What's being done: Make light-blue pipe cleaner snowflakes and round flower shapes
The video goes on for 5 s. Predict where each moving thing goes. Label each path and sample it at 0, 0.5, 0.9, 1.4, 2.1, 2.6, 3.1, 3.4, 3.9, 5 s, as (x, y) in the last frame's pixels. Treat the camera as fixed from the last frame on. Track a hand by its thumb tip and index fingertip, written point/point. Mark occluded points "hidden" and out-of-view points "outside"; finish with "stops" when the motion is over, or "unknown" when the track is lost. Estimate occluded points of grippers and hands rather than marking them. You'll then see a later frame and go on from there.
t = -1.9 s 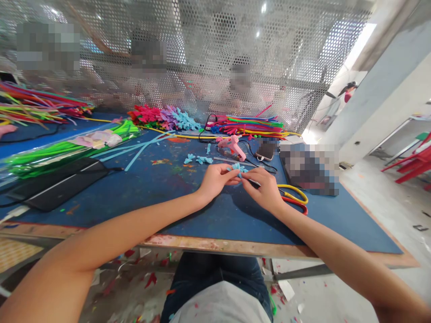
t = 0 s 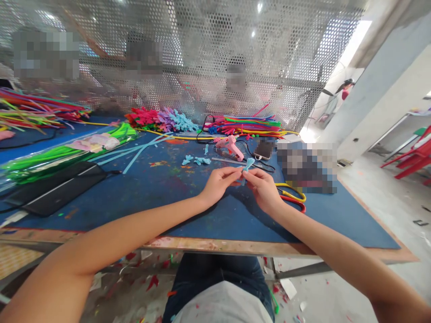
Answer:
light-blue pipe cleaner snowflake: (249, 164) (248, 167) (249, 165) (249, 175) (250, 173) (244, 174) (245, 172) (243, 178) (242, 176) (246, 176)
left hand: (242, 175)/(245, 171) (244, 179)/(246, 171) (245, 180)/(246, 175) (242, 179)/(242, 176) (244, 180)/(245, 177) (238, 179)/(239, 176) (242, 178)/(242, 178) (243, 181)/(240, 184) (238, 180)/(239, 179) (238, 182)/(236, 179)
right hand: (244, 173)/(246, 176) (243, 174)/(245, 180) (241, 174)/(249, 181) (241, 179)/(242, 182) (242, 176)/(248, 186) (242, 180)/(242, 182) (242, 178)/(246, 182) (247, 181)/(245, 181) (244, 178)/(247, 184) (244, 174)/(250, 181)

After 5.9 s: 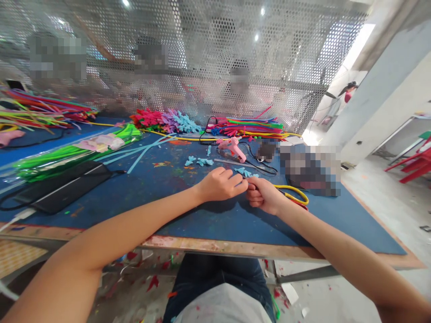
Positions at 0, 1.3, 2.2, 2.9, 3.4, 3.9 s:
light-blue pipe cleaner snowflake: (248, 179) (250, 171) (247, 167) (244, 173) (237, 166) (194, 160)
left hand: (240, 185)/(242, 187) (245, 177)/(245, 183) (243, 173)/(243, 173) (244, 183)/(241, 186) (239, 174)/(234, 178) (200, 157)/(195, 158)
right hand: (245, 181)/(254, 188) (251, 171)/(251, 169) (247, 175)/(248, 179) (245, 182)/(248, 185) (252, 168)/(254, 176) (257, 166)/(259, 172)

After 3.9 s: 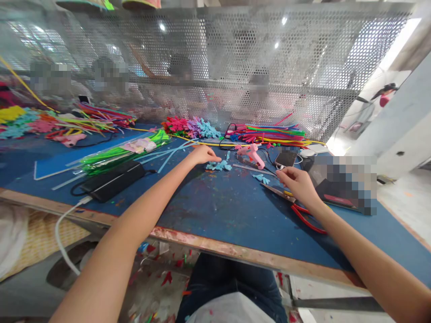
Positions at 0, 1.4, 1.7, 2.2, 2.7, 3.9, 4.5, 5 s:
cluster of light-blue snowflakes: (219, 167) (228, 167) (218, 168) stops
long light-blue pipe cleaner: (169, 156) (169, 156) (169, 156) (175, 150) (174, 141) (176, 125) (277, 174) (271, 177)
long light-blue pipe cleaner: hidden hidden hidden hidden hidden (158, 98) (264, 176) (256, 180)
left hand: (220, 161)/(215, 161) (234, 169)/(236, 165) (213, 144)/(223, 155) (185, 150)/(188, 147) (171, 149)/(173, 148) (162, 122)/(176, 129) (231, 173)/(231, 175) (176, 185)/(176, 190)
right hand: (277, 173)/(279, 179) (297, 159)/(296, 167) (293, 162)/(293, 169) (292, 163)/(293, 171) (290, 166)/(290, 173) (281, 171)/(284, 179) (289, 174)/(279, 178) (282, 174)/(274, 181)

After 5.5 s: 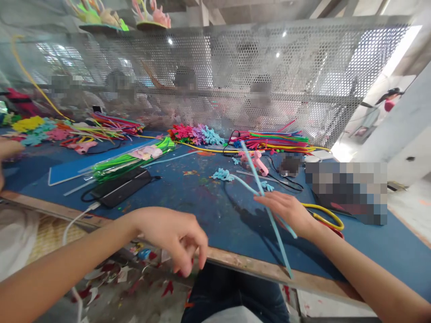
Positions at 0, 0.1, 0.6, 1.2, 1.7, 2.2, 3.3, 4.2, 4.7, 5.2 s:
long light-blue pipe cleaner: (265, 203) (264, 212) (272, 214) (328, 163) (293, 174) (283, 166) (281, 158) (293, 157) (289, 159) (290, 157)
long light-blue pipe cleaner: (261, 196) (255, 198) (272, 200) (240, 182) (230, 181) stops
thin translucent stick: (257, 176) (257, 176) (257, 176) (257, 176) (257, 174) (263, 168) (282, 193) (294, 186) stops
left hand: (190, 277)/(203, 271) (216, 236)/(218, 238) (253, 196)/(253, 196) (229, 178)/(231, 178) (240, 169)/(239, 169) (235, 150)/(235, 150) (260, 177)/(257, 177) (270, 193)/(272, 190) (267, 191)/(270, 191) (271, 193)/(268, 192)
right hand: (270, 207)/(255, 199) (269, 209)/(250, 201) (272, 206)/(262, 201) (310, 169)/(302, 167) (297, 174)/(294, 174) (303, 168)/(301, 174) (291, 178)/(290, 173) (275, 189)/(275, 188) stops

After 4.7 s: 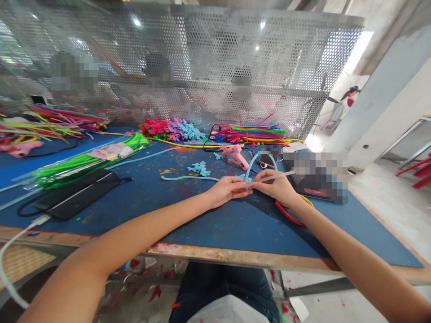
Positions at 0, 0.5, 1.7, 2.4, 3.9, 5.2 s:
long light-blue pipe cleaner: (263, 152) (264, 149) (233, 117) (265, 127) (305, 122) (158, 134)
thin translucent stick: (271, 178) (270, 178) (271, 176) (272, 176) (278, 186) (214, 133)
pink hot glue gun: (235, 154) (235, 154) (235, 154) (235, 154) (235, 154) (241, 145)
left hand: (247, 185)/(250, 185) (251, 187)/(248, 185) (251, 186)/(245, 184) (252, 188)/(244, 185) (246, 188)/(242, 183) (195, 157)/(193, 157)
right hand: (253, 184)/(256, 182) (253, 185)/(256, 183) (254, 181)/(257, 181) (252, 181)/(257, 182) (253, 188)/(254, 187) (240, 150)/(242, 147)

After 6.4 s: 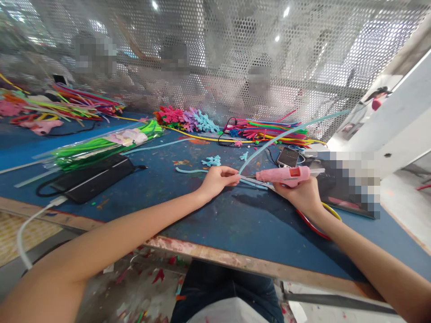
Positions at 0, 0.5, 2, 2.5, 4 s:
long light-blue pipe cleaner: (286, 133) (292, 152) (274, 167) (277, 162) (281, 156)
pink hot glue gun: (284, 176) (279, 174) (276, 176) (275, 176) (282, 169)
right hand: (276, 182)/(283, 187) (276, 183)/(282, 191) (281, 186)/(280, 188) (280, 185)/(280, 187) (281, 176)/(281, 170)

